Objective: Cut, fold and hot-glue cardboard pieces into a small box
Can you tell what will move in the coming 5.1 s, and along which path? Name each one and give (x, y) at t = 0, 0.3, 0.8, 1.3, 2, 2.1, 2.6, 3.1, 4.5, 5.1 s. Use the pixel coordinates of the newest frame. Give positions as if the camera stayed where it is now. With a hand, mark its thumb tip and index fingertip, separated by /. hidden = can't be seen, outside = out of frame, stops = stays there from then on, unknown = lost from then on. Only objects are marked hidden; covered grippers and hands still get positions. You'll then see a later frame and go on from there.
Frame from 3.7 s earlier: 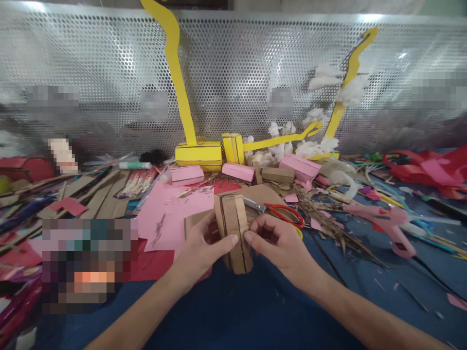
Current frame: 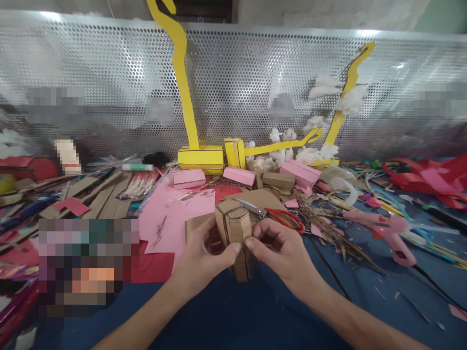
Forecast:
small brown cardboard box: (235, 238) (235, 238) (235, 238) (235, 238) (235, 237) (235, 237) (233, 236) (231, 235) (230, 234) (228, 230)
left hand: (241, 242)/(237, 220) (241, 242)/(238, 220) (240, 243)/(237, 221) (241, 241)/(237, 221) (241, 239)/(238, 219) (240, 240)/(238, 220) (236, 235)/(234, 216) (231, 229)/(229, 212) (230, 224)/(229, 213) (227, 220)/(227, 213)

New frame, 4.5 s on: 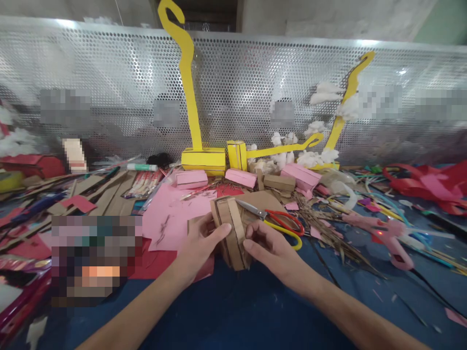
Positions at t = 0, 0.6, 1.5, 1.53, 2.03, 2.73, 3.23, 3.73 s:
small brown cardboard box: (232, 233) (229, 230) (230, 230) (230, 230) (230, 231) (223, 224) stops
left hand: (232, 224)/(231, 214) (230, 219)/(229, 214) (229, 220)/(228, 214) (229, 220)/(228, 214) (229, 222)/(229, 215) (217, 214)/(222, 217) unknown
right hand: (245, 240)/(250, 243) (250, 231)/(251, 241) (254, 227)/(253, 240) (253, 227)/(253, 239) (242, 249)/(249, 245) (251, 234)/(253, 235) (264, 236)/(259, 237) (254, 237)/(252, 241)

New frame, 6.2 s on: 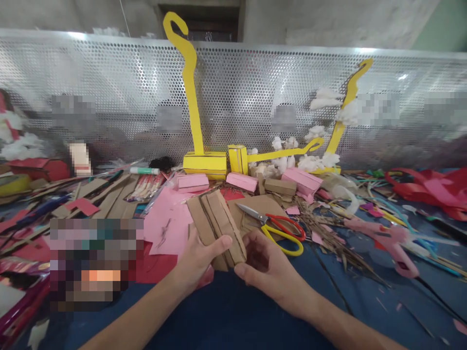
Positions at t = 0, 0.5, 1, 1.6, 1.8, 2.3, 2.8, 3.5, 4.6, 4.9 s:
small brown cardboard box: (217, 228) (216, 226) (224, 222) (231, 228) (230, 228) (233, 231) (235, 233) (240, 239) (241, 243) (241, 250)
left hand: (232, 237)/(230, 228) (236, 245)/(231, 226) (237, 247)/(232, 221) (243, 254)/(236, 225) (243, 255)/(235, 227) (242, 254)/(239, 228) (245, 256)/(241, 231) (246, 254)/(248, 234) (243, 249)/(248, 232) (245, 254)/(251, 238)
right hand: (235, 268)/(244, 255) (246, 250)/(252, 238) (253, 240)/(255, 240) (246, 251)/(256, 254) (246, 252)/(257, 254) (247, 248)/(258, 258) (246, 251)/(257, 260) (248, 253)/(258, 255) (249, 250)/(256, 262) (247, 256)/(255, 266)

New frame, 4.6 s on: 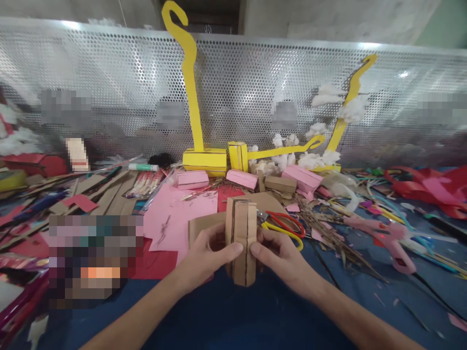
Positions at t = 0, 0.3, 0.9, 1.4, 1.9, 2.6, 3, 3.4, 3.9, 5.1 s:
small brown cardboard box: (242, 240) (241, 246) (240, 242) (227, 231) (229, 229) (226, 219) (225, 216) (225, 216) (225, 217) (215, 211)
pink hot glue gun: (385, 231) (385, 231) (385, 231) (385, 231) (385, 231) (388, 236) (350, 251) (345, 246) (387, 228) hidden
left hand: (244, 246)/(249, 229) (246, 250)/(251, 234) (242, 242)/(242, 224) (240, 232)/(232, 219) (236, 232)/(232, 213) (233, 223)/(225, 206) (231, 221)/(222, 203) (231, 220)/(222, 204) (231, 221)/(222, 207) (221, 212)/(213, 205)
right hand: (250, 246)/(257, 258) (248, 253)/(256, 263) (251, 240)/(253, 255) (250, 240)/(248, 241) (253, 233)/(251, 233) (393, 249)/(396, 247) (396, 247)/(392, 244) (373, 268)/(354, 253) (393, 245)/(385, 233) unknown

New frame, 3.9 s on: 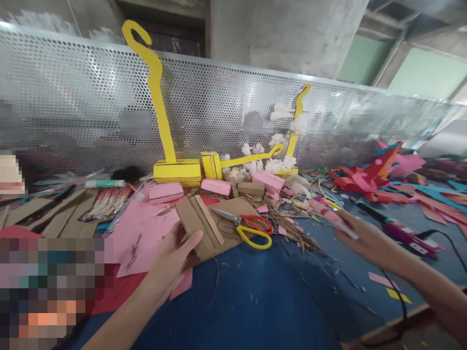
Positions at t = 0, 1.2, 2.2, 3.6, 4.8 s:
small brown cardboard box: (199, 227) (190, 222) (191, 223) (194, 225) (196, 225)
pink hot glue gun: (330, 216) hidden (249, 237) stops
left hand: (205, 230)/(197, 217) (195, 223)/(188, 217) (196, 224)/(189, 217) (198, 226)/(193, 217) (199, 228)/(193, 218)

